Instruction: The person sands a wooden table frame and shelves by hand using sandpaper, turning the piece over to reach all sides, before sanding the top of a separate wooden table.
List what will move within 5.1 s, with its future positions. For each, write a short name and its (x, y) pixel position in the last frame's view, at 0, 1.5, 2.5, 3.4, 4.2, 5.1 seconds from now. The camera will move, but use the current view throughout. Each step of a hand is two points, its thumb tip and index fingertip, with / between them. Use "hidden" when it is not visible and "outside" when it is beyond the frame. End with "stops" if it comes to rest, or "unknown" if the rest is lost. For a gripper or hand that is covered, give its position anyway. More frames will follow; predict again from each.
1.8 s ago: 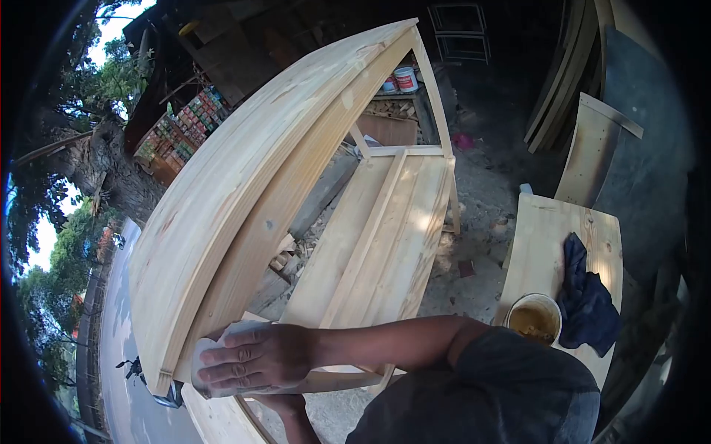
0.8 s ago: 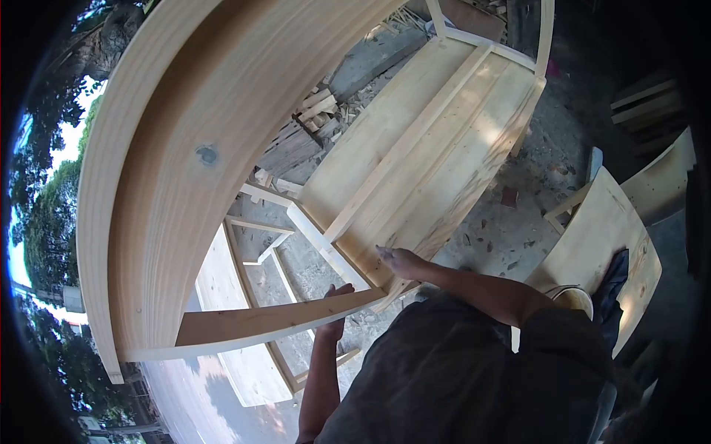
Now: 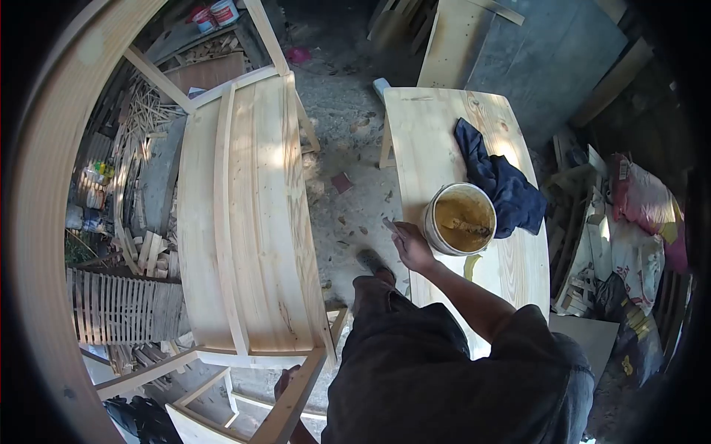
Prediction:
folded piece of sandpaper: (391, 226) hidden (227, 329) (218, 128) (218, 90) (217, 104)
left hand: (284, 371)/(298, 368) (223, 330)/(229, 354) (211, 373)/(227, 369) (213, 200)/(217, 216) (204, 205)/(207, 207) (203, 212)/(204, 214)
right hand: (389, 240)/(385, 228) (222, 149)/(212, 140) (240, 336)/(228, 338) (220, 146)/(215, 126) (218, 110)/(217, 95) (223, 101)/(219, 106)

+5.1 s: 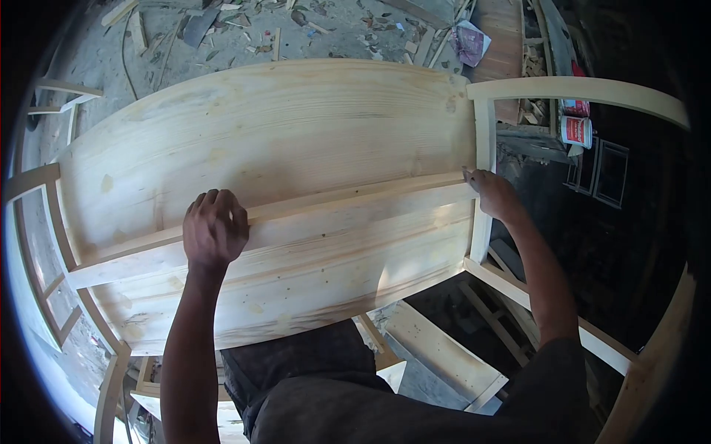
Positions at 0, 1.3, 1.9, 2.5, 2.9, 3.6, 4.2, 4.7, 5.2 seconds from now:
folded piece of sandpaper: (468, 175) (114, 256) (66, 266) (345, 196) (483, 185) (413, 224) (482, 199) (472, 199) (463, 191)
left hand: (231, 203)/(228, 209) (67, 288)/(75, 286) (71, 289)/(76, 287) (141, 250)/(140, 249) (221, 237)/(217, 227) (350, 231)/(357, 205) (350, 229)/(350, 202) stops
right hand: (468, 191)/(464, 178) (122, 281)/(108, 255) (84, 292)/(81, 275) (345, 227)/(344, 197) (456, 201)/(462, 176) (394, 203)/(439, 220) (468, 180)/(472, 198) (457, 183)/(467, 202) (432, 187)/(460, 197)

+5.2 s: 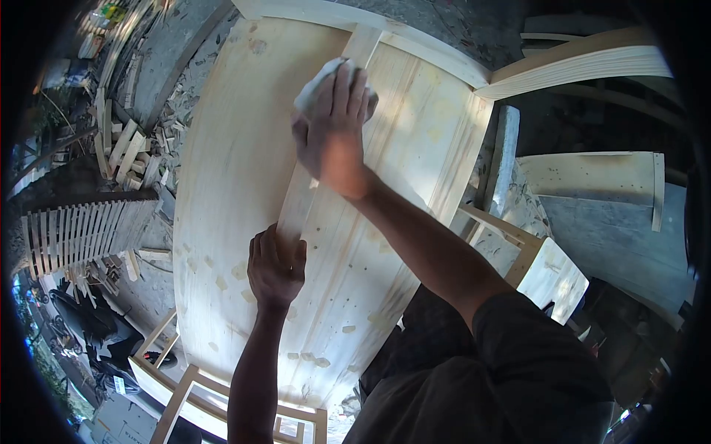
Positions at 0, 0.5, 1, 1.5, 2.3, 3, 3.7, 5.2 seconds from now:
folded piece of sandpaper: (324, 84) (292, 210) (273, 287) (269, 301) (272, 297) (255, 391) (257, 381) (262, 376)
left hand: (291, 240)/(274, 228) (245, 247)/(248, 245) (273, 405)/(279, 414) (275, 407)/(278, 408) (276, 405)/(281, 407) (279, 412)/(283, 413) (280, 414)/(284, 416) (288, 412)/(285, 417)
right hand: (297, 131)/(332, 91) (305, 209)/(277, 209) (285, 284)/(259, 283) (288, 297)/(251, 303) (286, 294)/(255, 302) (264, 388)/(248, 385) (265, 384)/(250, 382) (266, 377)/(249, 379)

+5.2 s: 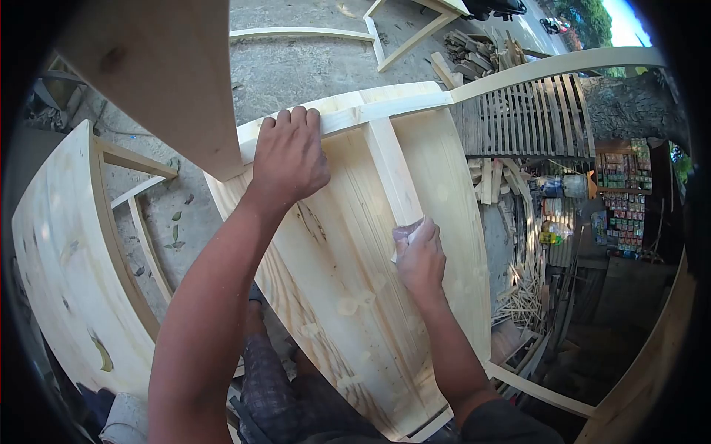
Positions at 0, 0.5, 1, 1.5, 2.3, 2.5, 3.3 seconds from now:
folded piece of sandpaper: (407, 235) (425, 295) (409, 234) (432, 298) (454, 388) (456, 394) (461, 368)
left hand: (312, 150)/(306, 124) (311, 151)/(309, 121) (318, 149)/(320, 111) (422, 303)/(441, 276) (424, 316)/(440, 294) (426, 311)/(438, 284) (322, 123)/(288, 101)
right hand: (393, 224)/(419, 214) (415, 283)/(439, 270) (404, 248)/(429, 232) (424, 315)/(448, 304) (444, 391)/(466, 378) (444, 395)/(468, 384) (463, 354)/(470, 348)

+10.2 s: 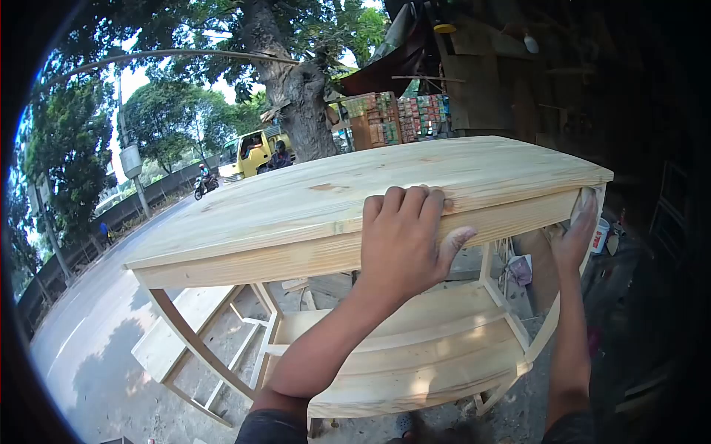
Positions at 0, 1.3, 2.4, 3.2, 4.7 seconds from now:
folded piece of sandpaper: (584, 204) (603, 206) (567, 211) (380, 253) (354, 261)
left hand: (460, 233)/(438, 197) (597, 218)/(607, 193) (563, 231)/(580, 202) (356, 268)/(391, 244) (353, 272)/(374, 241)
right hand: (557, 226)/(579, 197) (605, 206)/(593, 201) (598, 212)/(586, 209) (595, 216)/(588, 214) (601, 210)/(588, 216)

